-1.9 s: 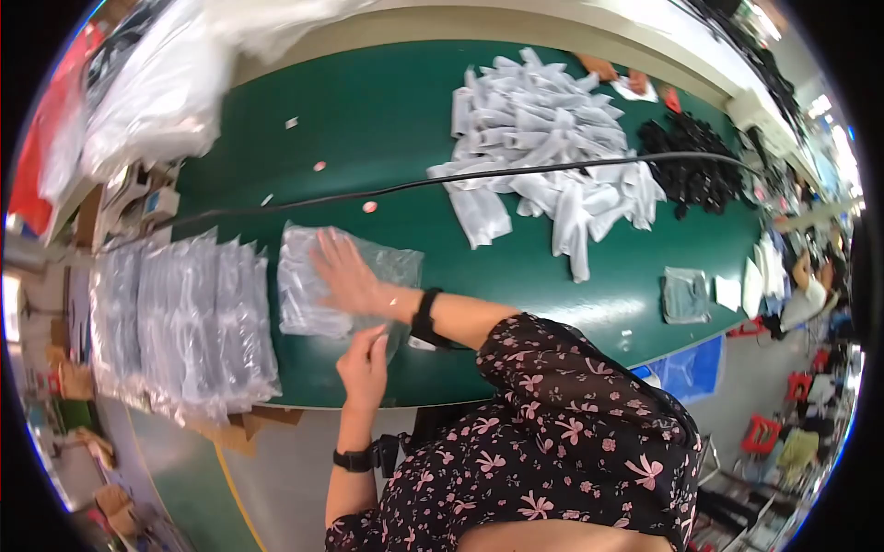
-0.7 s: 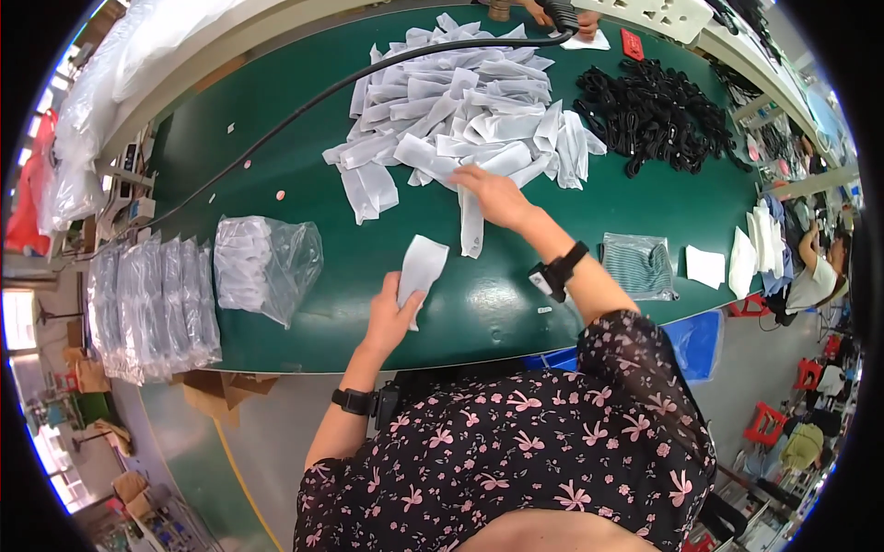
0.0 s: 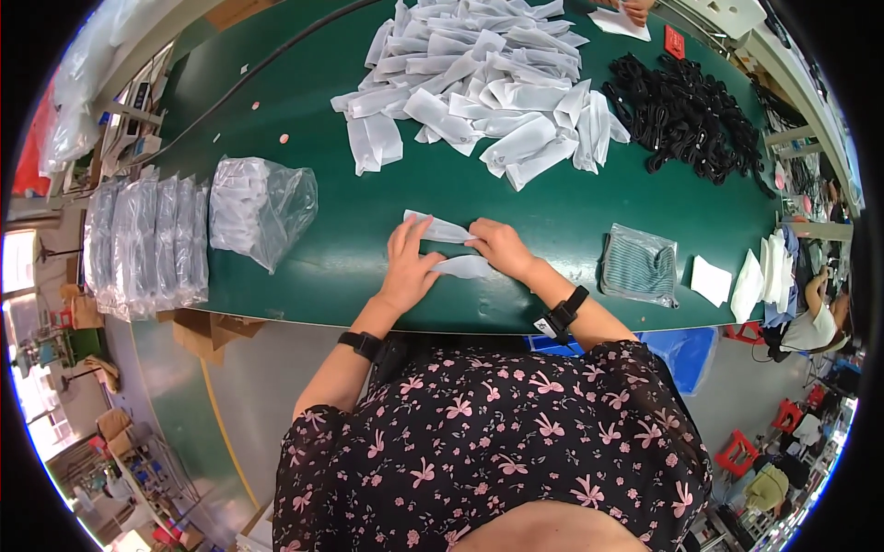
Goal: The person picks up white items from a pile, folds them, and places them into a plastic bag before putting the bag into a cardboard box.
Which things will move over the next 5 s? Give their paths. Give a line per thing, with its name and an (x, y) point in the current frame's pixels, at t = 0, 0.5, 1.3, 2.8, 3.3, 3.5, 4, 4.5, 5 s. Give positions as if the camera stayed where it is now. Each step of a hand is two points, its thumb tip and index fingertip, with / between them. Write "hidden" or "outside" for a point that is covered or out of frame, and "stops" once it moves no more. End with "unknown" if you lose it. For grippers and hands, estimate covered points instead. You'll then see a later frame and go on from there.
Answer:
white sleeve packet: (461, 266) (459, 259) (461, 265) (473, 279) (476, 277) (478, 278) (478, 283) (479, 285) (470, 287)
white sleeve packet: (439, 229) (460, 243) (463, 248) (478, 264) (480, 262) (481, 264) (480, 269) (481, 272) (474, 273)
white sleeve packet: (541, 161) (541, 161) (542, 161) (478, 244) (481, 243) (483, 246) (481, 251) stops
white sleeve packet: (517, 144) (517, 144) (517, 144) (458, 209) (479, 227) (481, 232) (480, 237) (479, 239) (474, 243)
white sleeve packet: (503, 126) (503, 126) (503, 126) (503, 126) (503, 126) (518, 123) (479, 139) (453, 203) (461, 225)
left hand: (439, 269)/(438, 256) (445, 271)/(443, 250) (446, 276)/(450, 246) (458, 276)/(466, 240) (460, 279)/(467, 244) (458, 281)/(466, 246) (462, 286)/(465, 236) (461, 286)/(465, 236) (454, 283)/(456, 234)
right hand: (468, 243)/(476, 238) (525, 196)/(511, 179) (515, 174)/(514, 168) (492, 223)/(494, 219) (520, 157)/(522, 147) (493, 137)/(490, 127) (500, 132)/(506, 133) (490, 199)/(488, 185) (495, 234)/(491, 226)

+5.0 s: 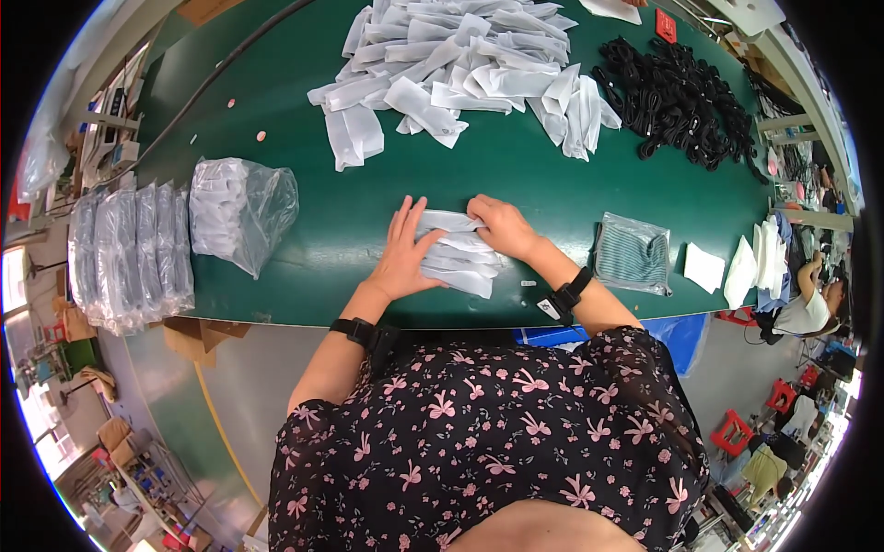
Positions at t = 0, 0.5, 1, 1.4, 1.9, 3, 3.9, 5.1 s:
clear plastic bag of white sleeves: (243, 213) (243, 213) (243, 213) (234, 211) (207, 218) (220, 215) (221, 230) (217, 228)
white sleeve packet: (459, 282) (452, 267) (382, 257) (322, 249) hidden hidden hidden hidden
white sleeve packet: (447, 221) (458, 218) (426, 233) (291, 221) hidden hidden hidden hidden
left hand: (442, 277)/(443, 228) (450, 269)/(440, 218) (434, 264)/(421, 210) (266, 249)/(250, 244) (224, 241)/(228, 244) (223, 251)/(222, 258) (267, 272)/(262, 274) (259, 276)/(255, 279)
right hand: (483, 225)/(478, 217) (462, 280)/(444, 224) (456, 262)/(439, 217) (340, 248)/(323, 202) (263, 227)/(268, 203) (240, 238)/(237, 210) (233, 265)/(216, 228) (233, 251)/(232, 237)

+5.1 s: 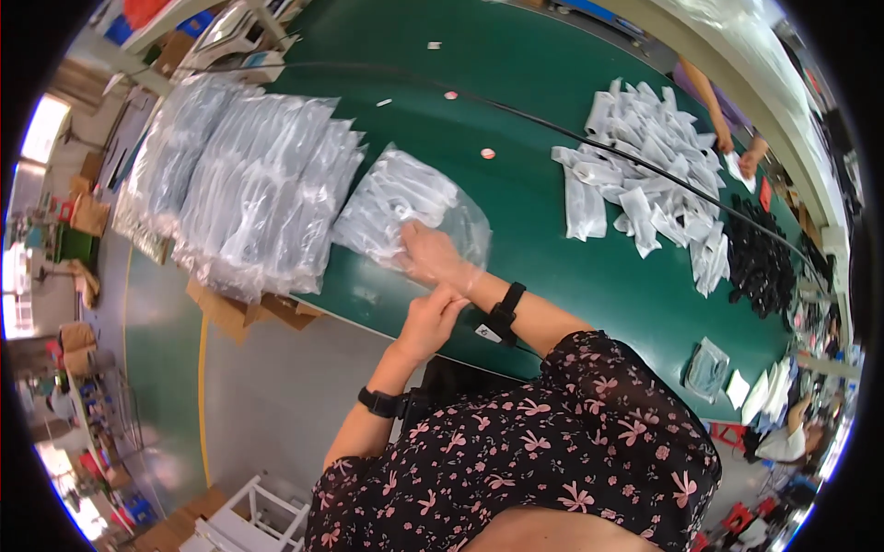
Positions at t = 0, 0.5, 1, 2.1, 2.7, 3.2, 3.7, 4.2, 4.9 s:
clear plastic bag of white sleeves: (412, 221) (409, 226) (421, 225) (420, 222) (414, 227) (416, 225) (442, 230) stops
white sleeve packet: hidden hidden hidden hidden hidden hidden (640, 253) (578, 292) (554, 300)
white sleeve packet: (594, 210) (594, 210) (594, 210) (594, 210) (585, 233) (600, 279) (621, 277) stops
white sleeve packet: (576, 210) (576, 210) (576, 210) (576, 210) (576, 238) (601, 289) (659, 310) stops
white sleeve packet: (581, 163) (581, 163) (581, 163) (581, 163) (567, 186) (578, 234) (595, 232) stops
left hand: (463, 302)/(456, 302) (374, 246)/(378, 238) (385, 221)/(385, 193) (393, 238)/(401, 207) (497, 356)/(508, 329) (507, 225)/(493, 203) (547, 318)/(548, 312) (562, 279)/(567, 277) (535, 279)/(542, 272)
right hand: (399, 251)/(404, 236) (422, 237)/(421, 226) (433, 244)/(435, 238) (470, 282)/(461, 273) (556, 209)/(566, 183) (573, 254)/(578, 232) (650, 248)/(645, 240) (614, 301)/(605, 295) (576, 342)/(587, 328)

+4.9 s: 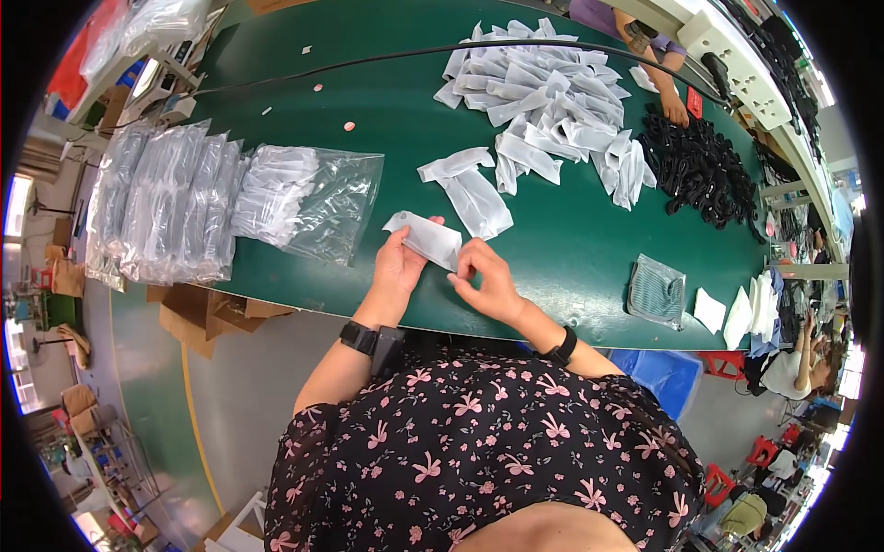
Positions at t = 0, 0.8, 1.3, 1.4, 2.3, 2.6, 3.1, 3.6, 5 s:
white sleeve packet: (423, 239) (419, 240) (401, 262) (404, 269) (448, 314) (459, 283) (460, 282) (463, 283) (470, 289)
white sleeve packet: (488, 200) (488, 200) (489, 198) (490, 199) (460, 276) (446, 285) (457, 292) (461, 296) (466, 298)
white sleeve packet: (467, 207) (467, 207) (467, 207) (467, 207) (467, 207) (467, 207) (491, 192) (485, 227) (475, 261)
white sleeve packet: (456, 164) (456, 164) (456, 164) (456, 164) (456, 164) (456, 164) (456, 164) (456, 164) (446, 227)
left hand: (405, 225)/(416, 218) (403, 231)/(412, 222) (395, 248)/(396, 241) (398, 254)/(399, 247) (439, 320)/(445, 307) (458, 307)/(463, 296) (451, 302)/(462, 272) (452, 303)/(461, 275) (457, 306)/(469, 268)
right hand: (448, 274)/(457, 258) (459, 255)/(463, 246) (480, 237)/(484, 232) (486, 228)/(490, 224) (481, 283)/(487, 269) (469, 289)/(475, 272) (511, 215)/(517, 215) (485, 218)/(493, 217) (454, 227)/(454, 214)

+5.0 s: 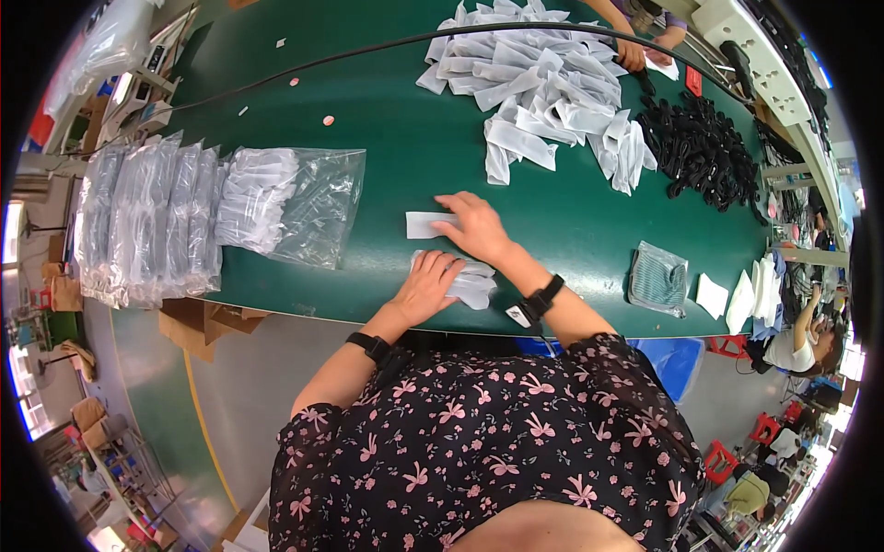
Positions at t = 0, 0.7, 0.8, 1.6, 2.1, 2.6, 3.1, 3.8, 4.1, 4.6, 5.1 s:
white sleeve packet: (461, 297) (462, 295) (462, 296) (464, 303) (457, 294) (428, 275) (354, 260) hidden hidden hidden hidden
white sleeve packet: (437, 224) (454, 256) (454, 258) (456, 265) hidden hidden hidden hidden hidden hidden hidden
white sleeve packet: (496, 157) (499, 152) (500, 153) (417, 225) (443, 248) (449, 234) (352, 211) hidden hidden hidden hidden
white sleeve packet: (522, 144) (522, 144) (522, 144) (522, 144) (522, 144) (522, 144) (522, 144) (522, 144) (522, 144) (522, 144) (503, 198)
left hand: (453, 302)/(463, 263) (454, 304)/(463, 261) (454, 304)/(463, 260) (455, 308)/(459, 259) (453, 300)/(452, 253) (369, 248)/(346, 230) (321, 233)/(318, 234) (324, 268)/(322, 271) (329, 297)/(323, 299) (371, 298)/(367, 293) (436, 285)/(435, 279)
right hand: (446, 221)/(446, 208) (505, 172)/(509, 160) (505, 169)/(510, 157) (452, 233)/(451, 216) (469, 290)/(462, 252) (459, 285)/(457, 236) (382, 250)/(364, 205) (342, 211)/(331, 178) (329, 220)/(325, 180) (529, 115)/(545, 98) (519, 194)/(519, 188)

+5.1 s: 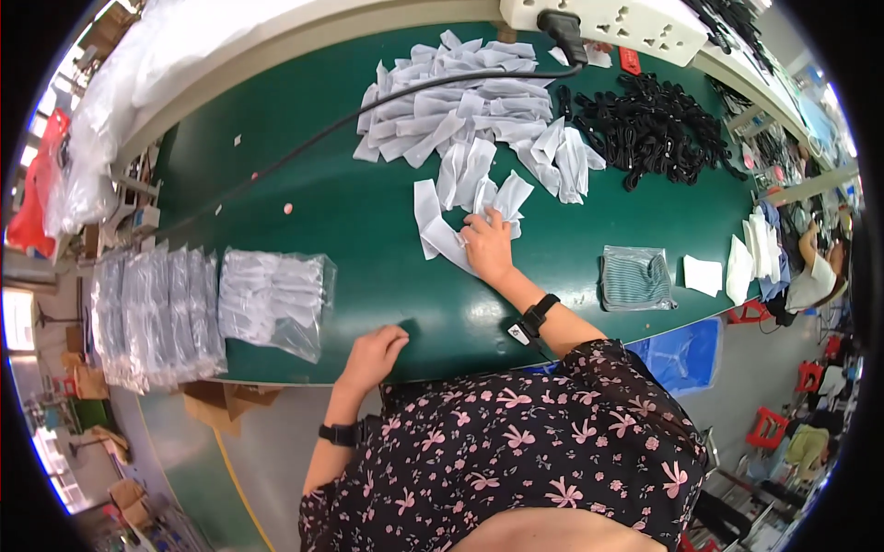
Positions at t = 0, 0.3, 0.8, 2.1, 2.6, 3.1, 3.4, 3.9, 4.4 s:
white sleeve packet: (486, 204) (498, 224) (429, 324) (442, 332) (451, 338) (453, 343) stops
white sleeve packet: (450, 244) (455, 255) (455, 255) (440, 316) (451, 325) (452, 331) stops
white sleeve packet: hidden (487, 246) (487, 246) (487, 246) (468, 275) (440, 302) (450, 316) stops
white sleeve packet: (427, 215) (427, 215) (427, 215) (427, 215) (427, 215) (427, 215) (427, 215) (422, 301) (450, 309)
white sleeve packet: (508, 197) (502, 208) (502, 208) (502, 208) (502, 208) (502, 208) (502, 208) (502, 208) (473, 233)
left hand: (402, 340)/(401, 334) (430, 333)/(428, 330) (425, 302)/(438, 304) (440, 333)/(442, 325) (441, 342)/(450, 323) (442, 342)/(451, 322) (437, 348)/(447, 327) (433, 342)/(442, 310) (437, 349)/(445, 308)
right hand: (469, 235)/(468, 230) (507, 206)/(502, 207) (427, 339)/(425, 329) (462, 310)/(461, 293) (439, 266)/(434, 258) (460, 316)/(464, 300) (442, 270)/(450, 257) (453, 299)/(447, 283) (465, 237)/(460, 234)

